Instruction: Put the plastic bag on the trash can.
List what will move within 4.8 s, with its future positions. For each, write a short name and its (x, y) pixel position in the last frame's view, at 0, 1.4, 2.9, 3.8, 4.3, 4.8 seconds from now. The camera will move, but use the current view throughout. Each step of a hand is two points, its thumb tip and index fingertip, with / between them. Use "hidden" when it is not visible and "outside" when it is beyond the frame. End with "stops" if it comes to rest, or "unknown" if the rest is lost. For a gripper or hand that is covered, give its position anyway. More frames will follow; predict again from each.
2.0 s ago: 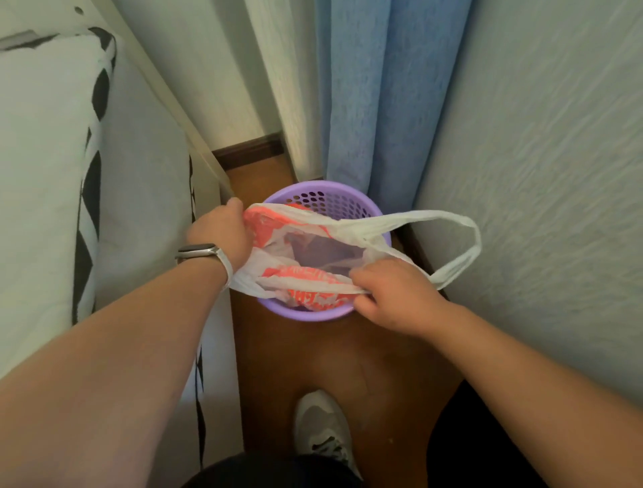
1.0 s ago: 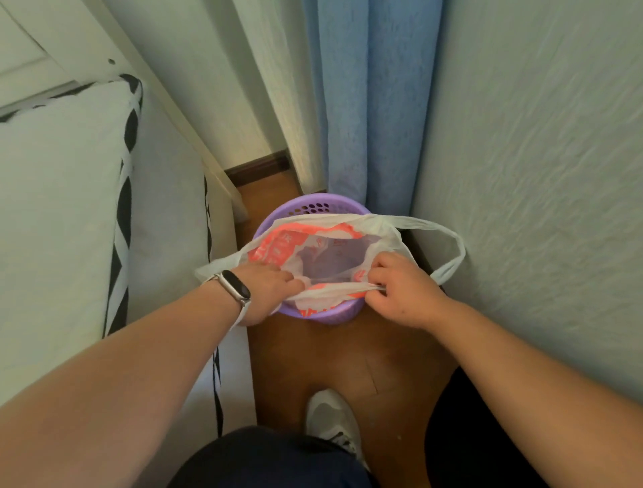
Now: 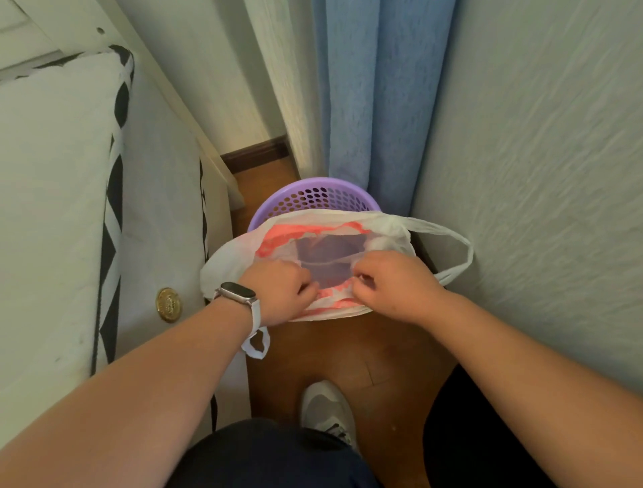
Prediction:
white plastic bag with red print: (321, 260) (316, 253) (311, 252) (322, 236) (314, 236) (303, 236)
left hand: (317, 281)/(298, 300) (282, 210)/(280, 196) (328, 307)/(314, 289) (296, 286)/(272, 242) (335, 307)/(340, 267) (339, 284)/(337, 273)
right hand: (353, 279)/(366, 289) (346, 213)/(343, 208) (343, 268)/(344, 239) (362, 290)/(365, 265) (354, 288)/(351, 265) (347, 280)/(341, 261)

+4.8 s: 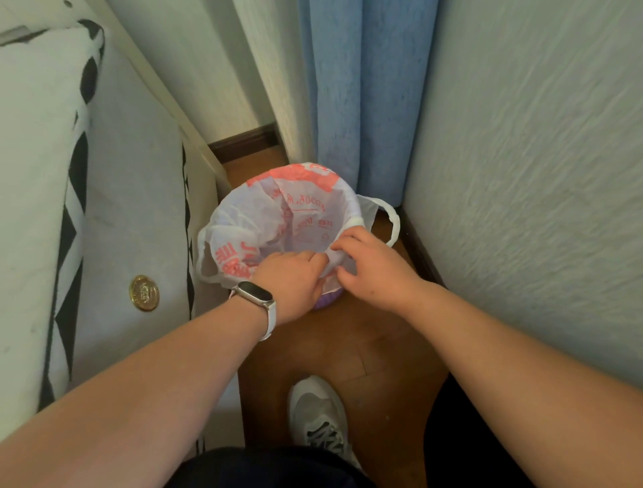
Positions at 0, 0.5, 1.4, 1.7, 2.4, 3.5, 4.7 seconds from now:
white plastic bag with red print: (289, 221) (305, 215) (331, 182) (300, 157) (299, 135) (296, 128) (308, 135)
purple perforated trash can: (295, 239) (308, 259) (317, 265) (296, 250) (304, 240) (303, 237) (287, 232)
left hand: (327, 271)/(325, 260) (296, 246)/(299, 232) (314, 163)/(295, 157) (272, 131)/(236, 160) (259, 114)/(243, 137) (261, 101)/(244, 123) (287, 120)/(283, 86)
right hand: (335, 267)/(330, 247) (346, 240)/(349, 213) (341, 156)/(365, 156) (310, 133)/(325, 127) (330, 109)/(350, 101) (322, 98)/(351, 89) (300, 111)/(343, 113)

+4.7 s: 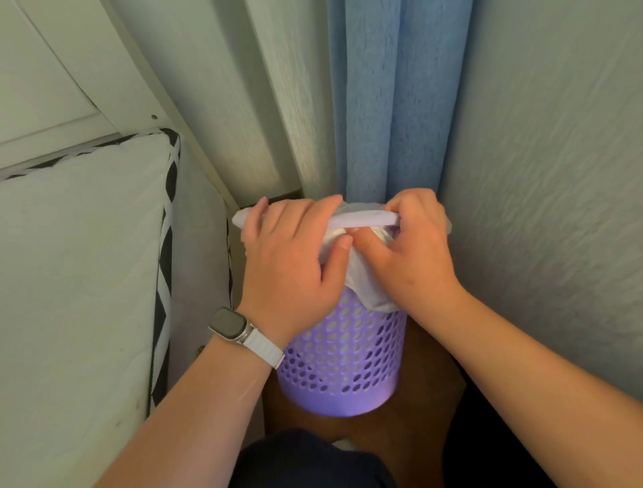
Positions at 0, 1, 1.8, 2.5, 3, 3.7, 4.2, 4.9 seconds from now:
white plastic bag with red print: (358, 241) (355, 249) (349, 242) (336, 235) (344, 221) (341, 222) (344, 216) (344, 212)
purple perforated trash can: (342, 322) (341, 322) (358, 327) (340, 325) (348, 319) (342, 322) (348, 323) (344, 316)
left hand: (344, 234)/(339, 205) (339, 224)/(329, 200) (312, 211)/(301, 228) (313, 210)/(303, 222) (321, 208)/(308, 210) (310, 216)/(305, 221) (352, 215)/(323, 207) (310, 209)/(297, 217)
right hand: (352, 225)/(384, 223) (371, 213)/(390, 212) (384, 204)/(394, 193) (362, 215)/(369, 198) (385, 201)/(397, 194) (370, 207)/(366, 189) (375, 210)/(386, 203) (369, 210)/(376, 187)

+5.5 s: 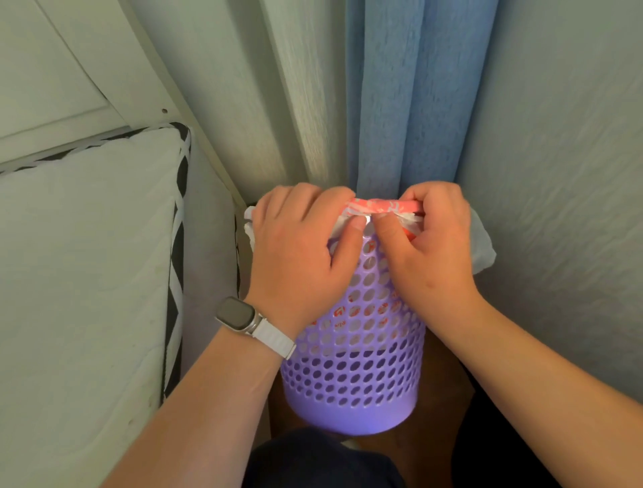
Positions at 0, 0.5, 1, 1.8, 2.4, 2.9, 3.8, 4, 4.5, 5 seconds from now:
white plastic bag with red print: (370, 211) (367, 212) (367, 220) (371, 216) (367, 240) (378, 239) (367, 246) (368, 246) (362, 246) (369, 239)
purple perforated trash can: (354, 318) (370, 324) (355, 318) (371, 323) (355, 325) (373, 326) (360, 325) (367, 330) (354, 327) (365, 312)
left hand: (358, 214)/(350, 200) (328, 207)/(321, 220) (354, 222)/(347, 217) (340, 213)/(330, 218) (330, 222)/(328, 227) (353, 220)/(356, 217) (327, 220)/(333, 227) (334, 220)/(338, 227) (342, 220)/(334, 224) (325, 207)/(318, 221)
right hand: (383, 209)/(402, 209) (397, 205)/(407, 192) (376, 218)/(392, 213) (403, 205)/(414, 197) (377, 221)/(382, 204) (397, 208)/(403, 205) (383, 221)/(386, 204) (389, 218)/(400, 208) (370, 226)/(386, 214) (401, 212)/(407, 191)

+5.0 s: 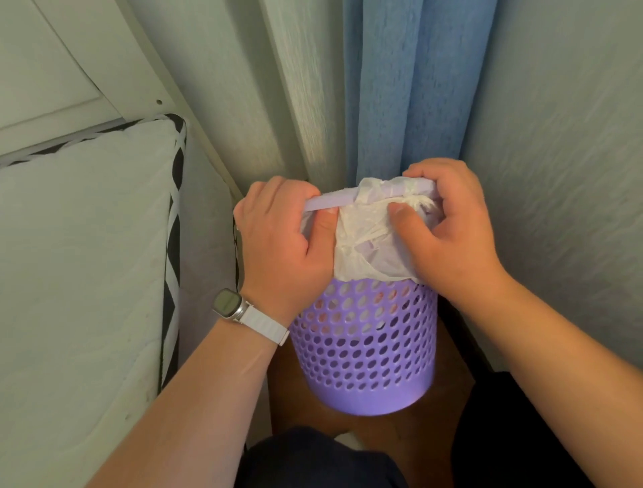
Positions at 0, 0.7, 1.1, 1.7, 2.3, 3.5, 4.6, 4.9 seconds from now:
white plastic bag with red print: (368, 227) (374, 228) (368, 229) (381, 232) (368, 231) (368, 221) (356, 220) (369, 211)
purple perforated trash can: (364, 302) (366, 308) (367, 303) (365, 303) (372, 304) (377, 302) (351, 306) (369, 310)
left hand: (321, 195)/(315, 210) (360, 198)/(352, 189) (327, 197)/(318, 213) (370, 201)/(363, 178) (335, 200)/(328, 202) (323, 198)/(330, 202) (329, 206)/(323, 213) (348, 200)/(337, 204)
right hand: (400, 199)/(406, 178) (388, 192)/(407, 191) (393, 193)/(404, 176) (392, 191)/(414, 191) (406, 191)/(415, 179) (399, 188)/(416, 173) (387, 210)/(394, 186) (405, 193)/(421, 188)

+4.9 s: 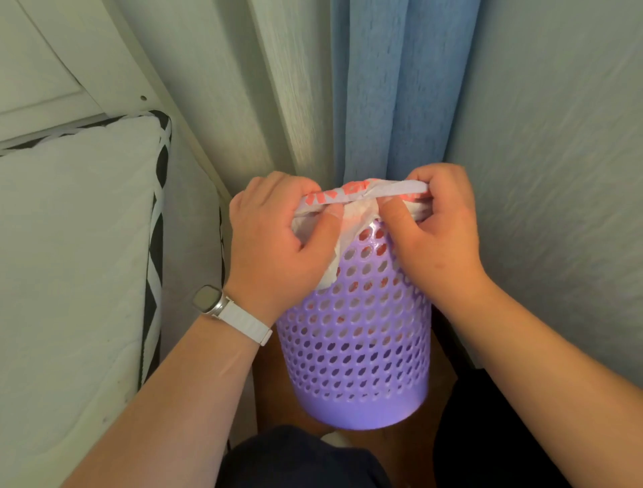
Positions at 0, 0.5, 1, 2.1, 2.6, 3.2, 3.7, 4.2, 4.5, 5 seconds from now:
purple perforated trash can: (354, 308) (344, 314) (356, 303) (345, 300) (352, 315) (344, 302) (354, 311) (355, 310) (367, 311) (367, 308)
left hand: (333, 199)/(322, 202) (332, 210)/(326, 208) (311, 201)/(309, 210) (307, 209)/(312, 212) (353, 213)/(351, 203) (321, 217)/(319, 216) (350, 216)/(344, 195) (317, 212)/(321, 213) (340, 211)/(331, 216) (326, 210)/(316, 222)
right hand: (388, 193)/(405, 188) (360, 211)/(380, 193) (387, 191)/(401, 181) (373, 204)/(376, 185) (364, 211)/(374, 209) (367, 212)/(370, 193) (372, 205)/(387, 204) (360, 211)/(373, 191) (370, 208)/(391, 197) (373, 204)/(392, 194)

